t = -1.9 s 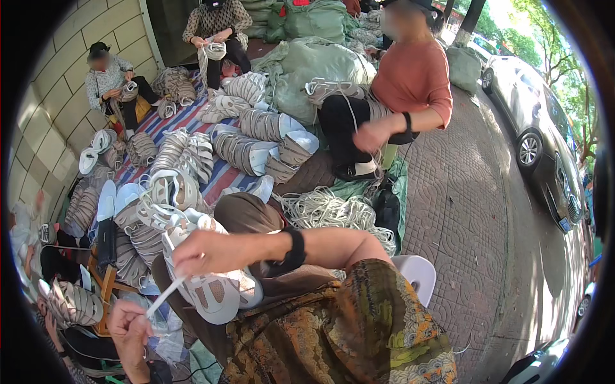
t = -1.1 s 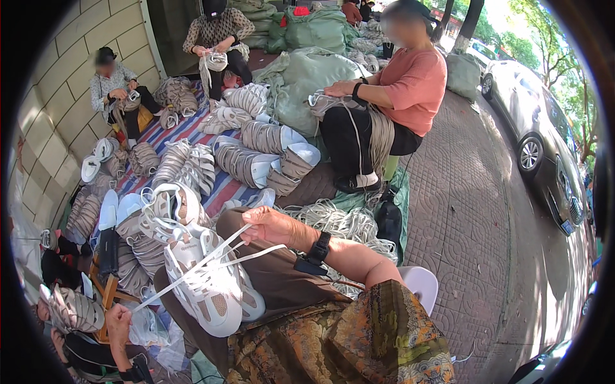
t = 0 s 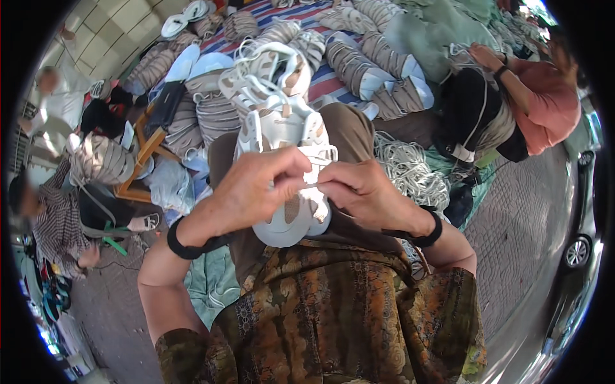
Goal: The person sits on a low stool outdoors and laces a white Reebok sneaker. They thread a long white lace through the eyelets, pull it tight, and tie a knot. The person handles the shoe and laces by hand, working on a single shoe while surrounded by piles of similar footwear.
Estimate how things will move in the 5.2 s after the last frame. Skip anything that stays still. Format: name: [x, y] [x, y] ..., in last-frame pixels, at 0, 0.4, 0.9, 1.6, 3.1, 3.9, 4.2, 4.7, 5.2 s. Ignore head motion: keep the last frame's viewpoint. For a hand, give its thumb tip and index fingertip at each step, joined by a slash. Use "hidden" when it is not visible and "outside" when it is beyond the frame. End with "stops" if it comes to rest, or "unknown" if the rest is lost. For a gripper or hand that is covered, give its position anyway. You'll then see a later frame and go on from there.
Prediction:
white and tan Reebok sneaker: [285, 173] [282, 172] [272, 178] [273, 181] [272, 182] [273, 175] stops
long white shoelace: [311, 173] [316, 155] [278, 166] [277, 168] [275, 163] [272, 154] [280, 153] [291, 150] [281, 156]
left hand: [297, 177]/[297, 165] [271, 121]/[271, 109] [266, 126]/[263, 111] [267, 125]/[262, 114] [263, 147]/[259, 138] [151, 164]/[145, 166] [121, 225]/[121, 228] [120, 233]/[120, 235] [186, 183]/[184, 173]
right hand: [326, 187]/[321, 182] [505, 87]/[499, 80] [300, 154]/[294, 147] [298, 147]/[295, 146] [289, 144]/[288, 142] [319, 118]/[310, 124] [291, 132]/[293, 140] [312, 137]/[314, 135] [325, 165]/[326, 157]

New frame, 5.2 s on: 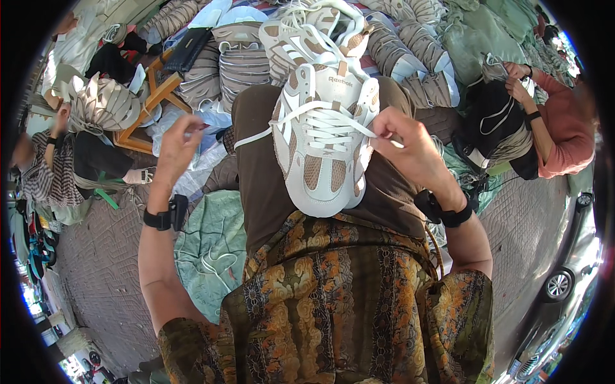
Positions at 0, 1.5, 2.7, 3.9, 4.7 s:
long white shoelace: [327, 120] [314, 146] [319, 129] [321, 130] [325, 133]
left hand: [199, 133]/[199, 122] [352, 117]/[363, 78] [315, 95]/[302, 95] [304, 105]/[304, 100] [323, 103]/[316, 99]
right hand: [373, 141]/[377, 133] [335, 125]/[324, 122] [363, 104]/[361, 105] [354, 108]/[351, 106] [349, 114]/[351, 106]

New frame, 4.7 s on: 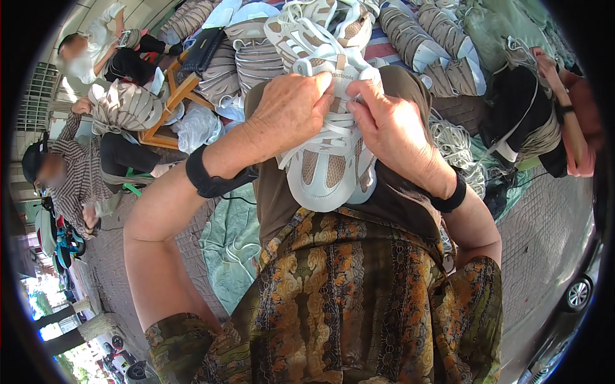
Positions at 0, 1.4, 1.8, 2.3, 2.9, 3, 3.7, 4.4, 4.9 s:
long white shoelace: [332, 127] [319, 110] [363, 113] [333, 111] [330, 112] [330, 113] [332, 111] stops
left hand: [328, 96]/[322, 93] [286, 88]/[295, 88] [344, 96]/[346, 92] [278, 108]/[279, 93] [282, 107]/[279, 106] [281, 106]/[278, 105] [245, 110]/[251, 91] [168, 118]/[167, 114] [147, 160]/[148, 160]
right hand: [356, 107]/[357, 98] [388, 117]/[385, 110] [515, 185]/[516, 183] [474, 162]/[476, 150] [418, 124]/[419, 122] [422, 123]/[423, 120] [464, 153]/[460, 147] [506, 186]/[504, 182] [504, 189]/[502, 187]

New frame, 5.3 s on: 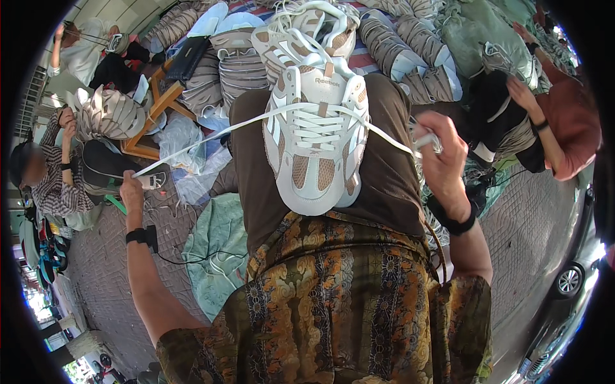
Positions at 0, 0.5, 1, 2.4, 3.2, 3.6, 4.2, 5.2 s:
left hand: [134, 172]/[137, 171] [235, 104]/[239, 96] [283, 102]/[285, 96] [266, 75]/[286, 58] [290, 112]/[280, 96] [291, 102]/[290, 95] [295, 96]/[295, 89] [321, 98]/[329, 91]
right hand: [421, 130]/[422, 120] [365, 112]/[365, 106] [368, 114]/[365, 108] [386, 97]/[381, 86] [357, 121]/[350, 103] [342, 112]/[334, 102] [340, 113]/[326, 107] [362, 121]/[348, 100]

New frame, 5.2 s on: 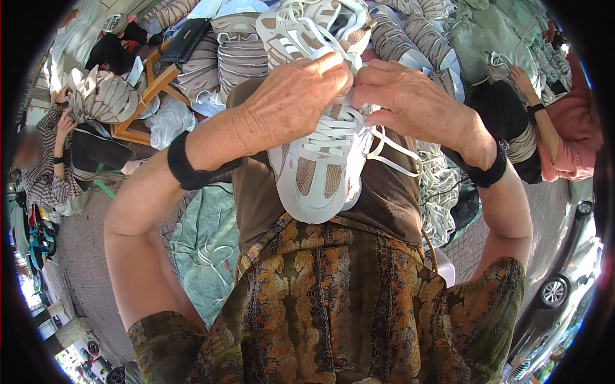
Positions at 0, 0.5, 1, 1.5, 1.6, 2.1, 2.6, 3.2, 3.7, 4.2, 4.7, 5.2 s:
white and tan Reebok sneaker: [320, 149] [320, 145] [325, 143] [322, 138] [322, 138] [322, 138] [322, 138] [322, 138] [322, 138] [319, 138] stops
long white shoelace: [332, 130] [333, 127] [343, 117] [373, 140] [311, 88] [333, 115] [333, 117] [328, 109] [320, 113] [323, 109] [326, 116] [322, 111]
left hand: [329, 95]/[338, 88] [335, 81]/[333, 85] [337, 68]/[330, 71] [518, 140]/[524, 116] [520, 205]/[532, 177] [318, 63]/[320, 50] [316, 73]/[315, 71] [198, 71]/[193, 77] [92, 107]/[97, 104] [76, 81]/[81, 59] [176, 46]/[178, 39] [292, 115]/[289, 105]
right hand: [370, 123]/[357, 99] [356, 104]/[350, 103] [339, 42]/[339, 52] outside/[304, 12] outside [408, 79]/[402, 80] [383, 145]/[386, 137] [374, 135]/[376, 126] [367, 116]/[368, 111] [362, 122]/[362, 109] [363, 128]/[364, 117] [336, 149]/[339, 143]

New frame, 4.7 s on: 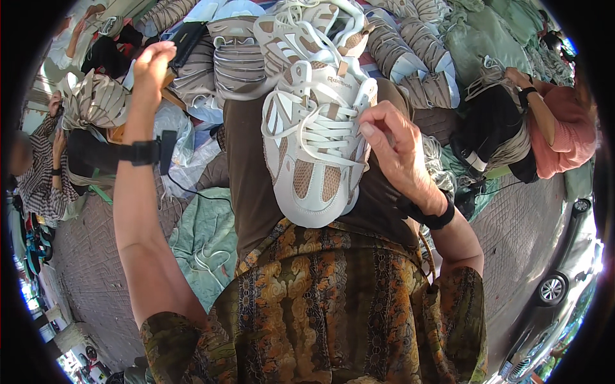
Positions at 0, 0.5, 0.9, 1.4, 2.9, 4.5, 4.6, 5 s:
white and tan Reebok sneaker: [318, 144] [316, 141] [325, 137] [327, 143] [315, 133] [304, 140] stops
long white shoelace: [324, 123] [320, 119] [315, 119] [332, 116] [333, 113] [317, 114] stops
left hand: [173, 50]/[175, 43] [290, 122]/[287, 112] [297, 134]/[288, 122] [290, 104]/[288, 98] [297, 87]/[312, 78] [132, 123]/[134, 119] [130, 123]/[132, 120] [118, 130]/[119, 128]
right hand: [361, 134]/[362, 124] [334, 157]/[338, 150] [319, 156]/[325, 145] [421, 111]/[414, 120] [368, 120]/[370, 96] [475, 183]/[473, 183] [475, 184]/[473, 185] [460, 169]/[460, 153]

